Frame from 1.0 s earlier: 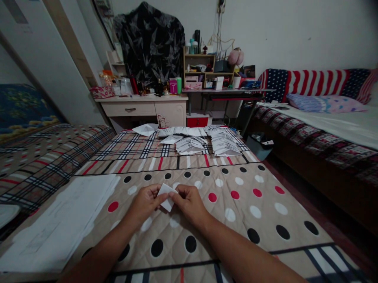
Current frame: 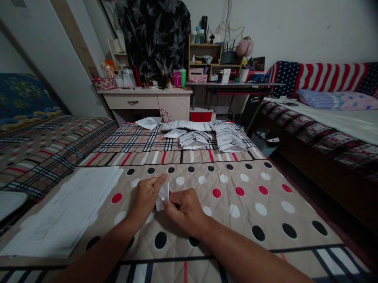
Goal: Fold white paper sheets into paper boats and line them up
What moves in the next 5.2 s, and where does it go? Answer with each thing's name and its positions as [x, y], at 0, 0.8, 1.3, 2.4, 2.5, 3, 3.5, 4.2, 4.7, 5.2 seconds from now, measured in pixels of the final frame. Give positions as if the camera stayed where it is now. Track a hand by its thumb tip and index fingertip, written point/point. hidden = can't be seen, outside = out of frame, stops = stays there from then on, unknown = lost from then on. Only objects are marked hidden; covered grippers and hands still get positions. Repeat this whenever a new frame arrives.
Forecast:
folded white paper boat: [163, 195] [168, 183] [168, 194] [170, 187] [170, 187] [172, 185] [171, 187] [172, 183] stops
left hand: [165, 174]/[156, 191] [171, 177]/[169, 184] [164, 176]/[164, 196] [166, 175]/[170, 181] [167, 176]/[170, 178] [170, 181]/[172, 181] [171, 185]/[172, 184] [165, 181]/[166, 182] [158, 186]/[167, 182] [168, 190]/[167, 187]
right hand: [167, 205]/[179, 216] [167, 188]/[169, 203] [168, 188]/[171, 198] [176, 178]/[175, 187] [177, 178]/[175, 184] [176, 181]/[174, 181] [175, 187]/[172, 187] [184, 184]/[179, 184] [187, 182]/[184, 178] [187, 184]/[183, 180]

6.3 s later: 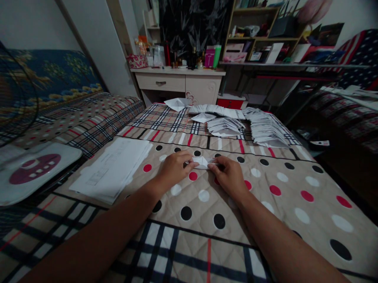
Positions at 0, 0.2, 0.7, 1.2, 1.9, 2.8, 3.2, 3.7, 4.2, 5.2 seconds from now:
folded white paper boat: [202, 163] [202, 164] [201, 164] [201, 164] [201, 168] [199, 167] [200, 161] [194, 156] [198, 158] [204, 153]
left hand: [197, 164]/[194, 165] [198, 172]/[195, 167] [195, 169]/[188, 170] [198, 164]/[191, 166] [198, 165]/[197, 168] [194, 163]/[189, 163] [196, 158]/[189, 149] [203, 163]/[199, 165] [190, 153]/[191, 160] [191, 153]/[199, 147]
right hand: [210, 164]/[210, 165] [211, 165]/[210, 166] [208, 167]/[214, 170] [210, 165]/[220, 169] [206, 166]/[213, 169] [208, 166]/[210, 168] [209, 161]/[212, 163] [202, 163]/[208, 168] [210, 164]/[212, 169] [217, 161]/[215, 161]

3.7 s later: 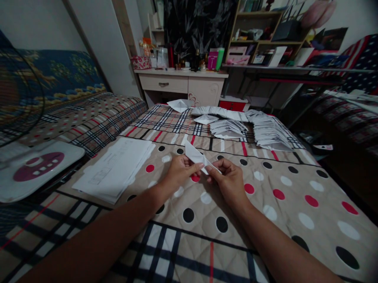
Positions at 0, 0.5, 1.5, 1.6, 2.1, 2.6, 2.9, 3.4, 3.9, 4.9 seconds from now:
folded white paper boat: [198, 157] [201, 160] [208, 155] [214, 152] [226, 143] [226, 144] [224, 144] [227, 134] [224, 133] [228, 137]
left hand: [207, 165]/[202, 167] [193, 154]/[194, 161] [195, 154]/[202, 149] [195, 153]/[201, 149] [199, 159]/[204, 156] [199, 162]/[204, 158] [200, 162]/[206, 160] [201, 163]/[206, 162] [201, 164]/[206, 164] [151, 146]/[144, 140]
right hand: [206, 165]/[211, 170] [213, 166]/[215, 171] [221, 163]/[218, 163] [228, 156]/[224, 156] [236, 148]/[232, 141] [236, 148]/[233, 143] [234, 146]/[230, 147] [237, 139]/[234, 139] [228, 139]/[226, 138] [213, 166]/[215, 155]

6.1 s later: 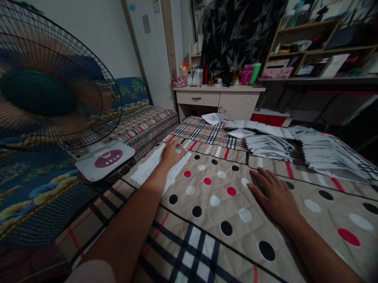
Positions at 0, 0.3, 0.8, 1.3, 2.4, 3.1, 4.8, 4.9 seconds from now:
white paper sheet with printed drawing: [159, 167] [159, 168] [159, 167] [160, 166] [226, 167] [240, 180] [234, 164] [236, 165]
left hand: [187, 151]/[181, 148] [185, 151]/[181, 147] [185, 150]/[182, 146] [180, 149]/[183, 148] [201, 130]/[208, 138] [226, 168]/[232, 160] [218, 160]/[215, 162] unknown

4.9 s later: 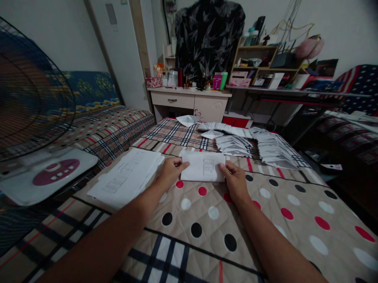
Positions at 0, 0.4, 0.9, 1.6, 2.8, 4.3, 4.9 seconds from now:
white paper sheet with printed drawing: [203, 166] [203, 171] [205, 170] [206, 170] [203, 171] [202, 178] [202, 178]
right hand: [219, 164]/[217, 168] [218, 165]/[218, 171] [222, 164]/[223, 167] [222, 164]/[227, 168] [219, 165]/[224, 170] [217, 173]/[221, 170] [218, 174]/[219, 172]

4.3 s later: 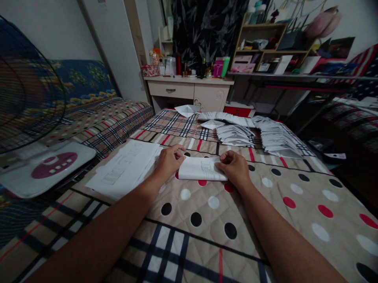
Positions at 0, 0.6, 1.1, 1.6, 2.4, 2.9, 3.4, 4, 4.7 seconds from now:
left hand: [184, 157]/[186, 151] [188, 162]/[193, 161] [191, 177]/[193, 161] unknown
right hand: [217, 163]/[222, 161] [219, 164]/[220, 162] [219, 165]/[220, 163] [167, 176]/[180, 151] [199, 192]/[211, 166] [202, 191]/[209, 167] [214, 186]/[207, 170] [210, 182]/[203, 175] [222, 177]/[212, 172]

